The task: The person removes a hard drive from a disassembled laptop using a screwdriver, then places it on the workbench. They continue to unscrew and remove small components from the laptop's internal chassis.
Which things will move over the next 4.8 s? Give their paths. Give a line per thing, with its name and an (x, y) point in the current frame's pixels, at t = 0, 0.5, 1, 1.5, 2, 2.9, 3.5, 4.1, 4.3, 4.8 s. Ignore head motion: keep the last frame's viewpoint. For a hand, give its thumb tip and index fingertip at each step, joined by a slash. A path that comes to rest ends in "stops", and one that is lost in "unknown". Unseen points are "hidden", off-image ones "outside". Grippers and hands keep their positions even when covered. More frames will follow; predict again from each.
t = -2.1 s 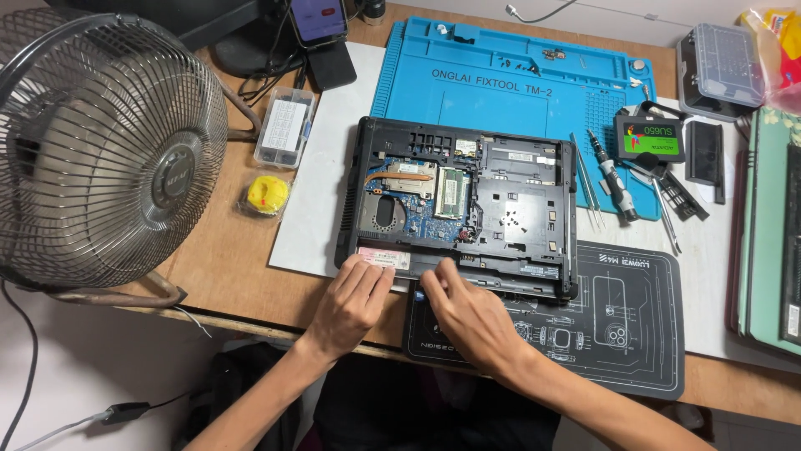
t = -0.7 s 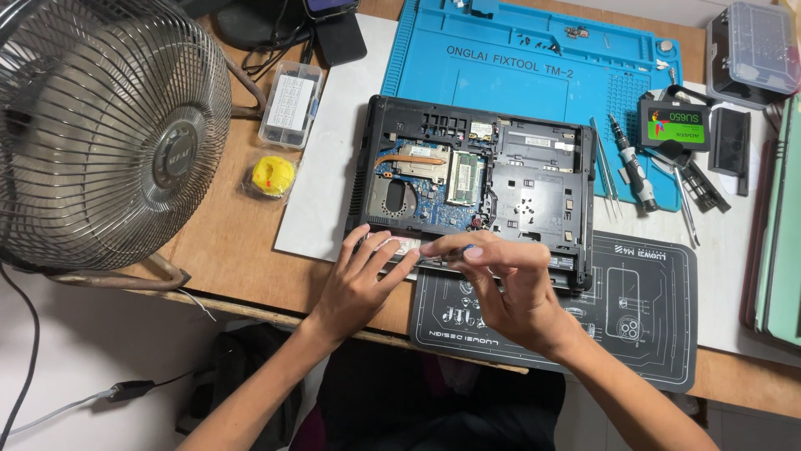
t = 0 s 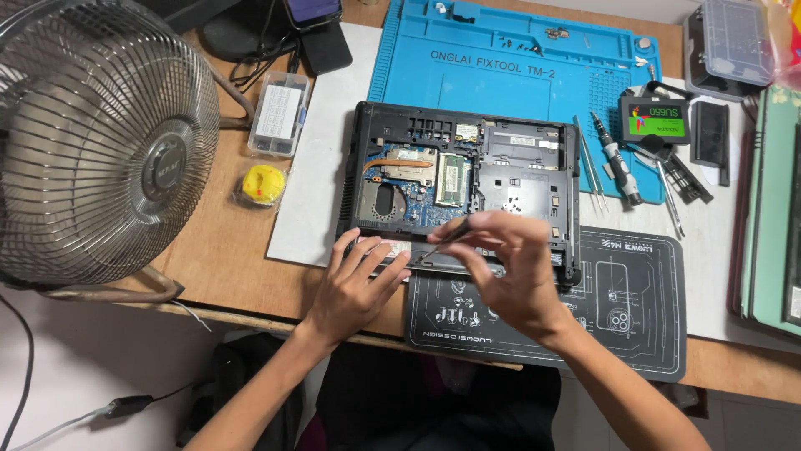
black precision screwdriver with blue cap: (448, 238) (662, 160) (654, 168) (627, 173) (629, 168) (613, 168) (614, 168) (596, 171) stops
left hand: (405, 272)/(407, 257) (490, 229)/(501, 215) (488, 209)/(503, 211) (496, 202)/(494, 206) (497, 199)/(502, 203) (492, 186)/(505, 187) (486, 178)/(494, 176) (496, 188)/(493, 175) stops
right hand: (444, 247)/(475, 212) (699, 146)/(726, 131) (687, 157)/(706, 139) (662, 162)/(683, 141) (669, 158)/(685, 141) (649, 161)/(668, 146) (643, 162)/(665, 151) (631, 164)/(650, 154) stops

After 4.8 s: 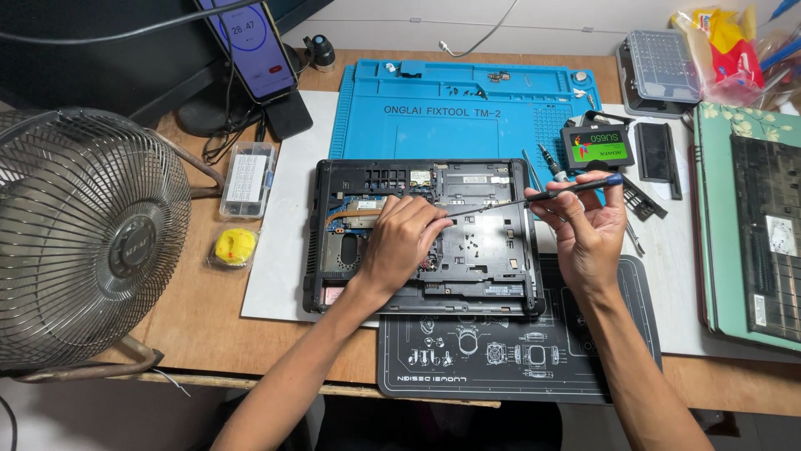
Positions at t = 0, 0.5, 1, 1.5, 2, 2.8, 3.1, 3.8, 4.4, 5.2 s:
black precision screwdriver with blue cap: (536, 198) (537, 198) (537, 197) (562, 199) (506, 295) (519, 295) (517, 289) (569, 192) (558, 194) (533, 193)
left hand: (447, 219)/(445, 216) (448, 218)/(445, 215) (453, 220)/(452, 219) (462, 229)/(443, 178) (456, 217)/(449, 213) (453, 225)/(461, 223) (459, 234)/(465, 232) (466, 247)/(461, 246) (461, 242)/(457, 242) (445, 217)/(447, 209)
right hand: (567, 191)/(581, 179) (568, 192)/(584, 178) (571, 189)/(584, 178) (591, 192)/(632, 172) (506, 305)/(537, 287) (513, 302)/(552, 290) (512, 295)/(544, 279) (607, 172)/(619, 158) (599, 176)/(608, 161) (572, 183)/(586, 170)

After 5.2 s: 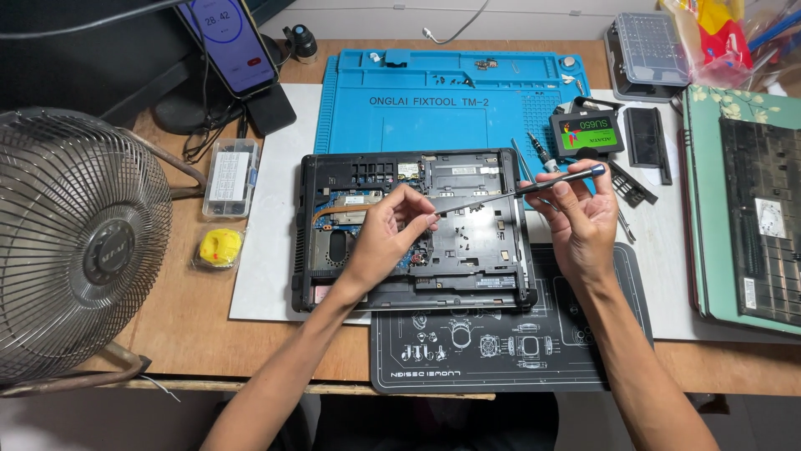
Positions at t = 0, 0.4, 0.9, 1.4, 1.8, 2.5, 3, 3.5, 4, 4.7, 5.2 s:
black precision screwdriver with blue cap: (523, 192) (522, 191) (525, 191) (536, 156) (444, 128) (432, 138) (430, 144) (432, 148) (434, 145) (438, 151) (573, 103)
left hand: (434, 220)/(436, 212) (431, 215)/(435, 208) (439, 223)/(442, 212) (334, 145)/(342, 146) (333, 121)/(343, 138) (338, 121)/(344, 141) (337, 121)/(342, 142) (335, 119)/(339, 141) (336, 121)/(338, 141) (347, 128)/(334, 152) (459, 255)/(461, 251)
right hand: (561, 181)/(576, 167) (560, 182)/(575, 167) (559, 182)/(574, 165) (565, 142)/(630, 113) (447, 123)/(467, 80) (437, 137)/(447, 103) (431, 144)/(444, 108) (433, 140)/(442, 119) (435, 134)/(444, 110) (441, 137)/(466, 111) (612, 31)/(612, 51)

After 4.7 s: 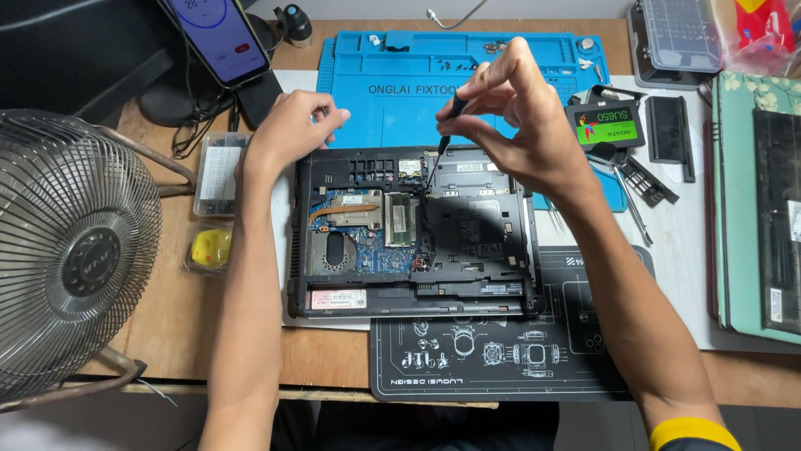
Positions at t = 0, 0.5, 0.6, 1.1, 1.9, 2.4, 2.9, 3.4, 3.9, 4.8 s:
black precision screwdriver with blue cap: (444, 140) (595, 85) (603, 88) (634, 55) (613, 28) (603, 33) (579, 36) (576, 44) (543, 61) (480, 108)
left hand: (347, 112)/(333, 137) (465, 248)/(468, 244) (467, 251)/(470, 244) (484, 239)/(475, 239) (476, 113)/(463, 101) (469, 110)/(461, 101) (460, 111)/(450, 101) (464, 121)/(460, 108) (463, 111)/(474, 98) (465, 154)/(470, 147)
right hand: (447, 124)/(476, 95) (644, 1)/(642, 25) (653, 1)/(656, 31) (669, 0)/outside outside outside (635, 0)/outside (634, 3)/outside (585, 28)/(652, 5) (496, 94)/(520, 65)

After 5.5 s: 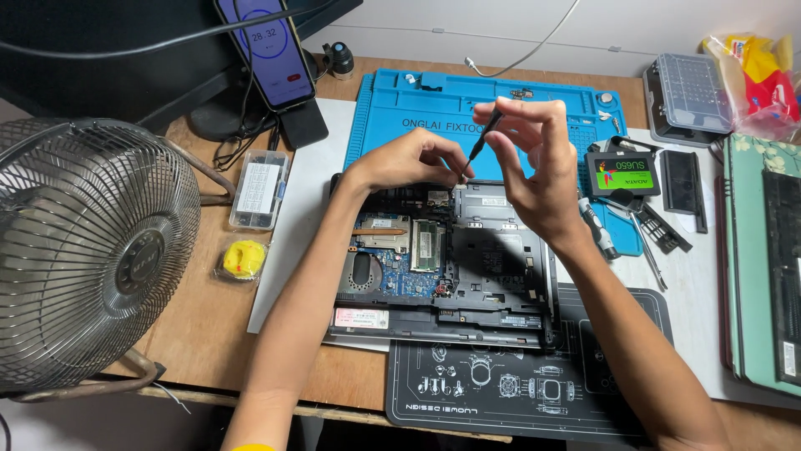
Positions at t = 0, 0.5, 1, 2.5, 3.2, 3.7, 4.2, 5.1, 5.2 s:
black precision screwdriver with blue cap: (479, 144) (483, 153) (486, 151) (486, 151) (483, 143) (481, 154) (500, 149) (500, 215) (500, 214)
left hand: (461, 182)/(477, 177) (449, 166)/(474, 165) (447, 169)/(470, 168) (452, 172)/(469, 172) (449, 173)/(468, 173) (451, 178)/(468, 176) (454, 181)/(468, 178) (456, 195)/(468, 194) (456, 194)/(468, 194)
right hand: (486, 136)/(501, 107) (479, 145)/(512, 116) (490, 138)/(521, 112) (489, 137)/(520, 118) (480, 142)/(508, 111) (481, 146)/(510, 121) (497, 140)/(515, 127) (493, 217)/(494, 202) (494, 218)/(494, 201)

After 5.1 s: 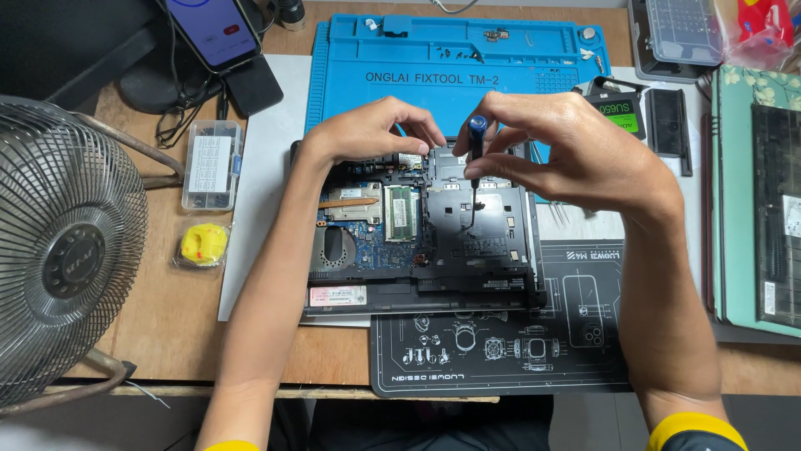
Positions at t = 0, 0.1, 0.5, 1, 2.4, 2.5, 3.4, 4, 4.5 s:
black precision screwdriver with blue cap: (476, 169) (475, 168) (519, 79) (563, 40) (642, 85) (624, 136) (624, 180) (623, 184) (616, 176)
left hand: (430, 151)/(444, 149) (430, 151)/(444, 149) (438, 150)/(455, 141) (449, 131)/(456, 118) (472, 112)/(489, 84) (484, 152)/(496, 127) (479, 185)/(488, 168) stops
right hand: (468, 173)/(468, 155) (469, 174)/(469, 154) (526, 56)/(549, 37) outside (673, 62)/outside (652, 118)/(738, 93) (625, 183)/(679, 161) (623, 180)/(687, 164) (639, 165)/(677, 145)

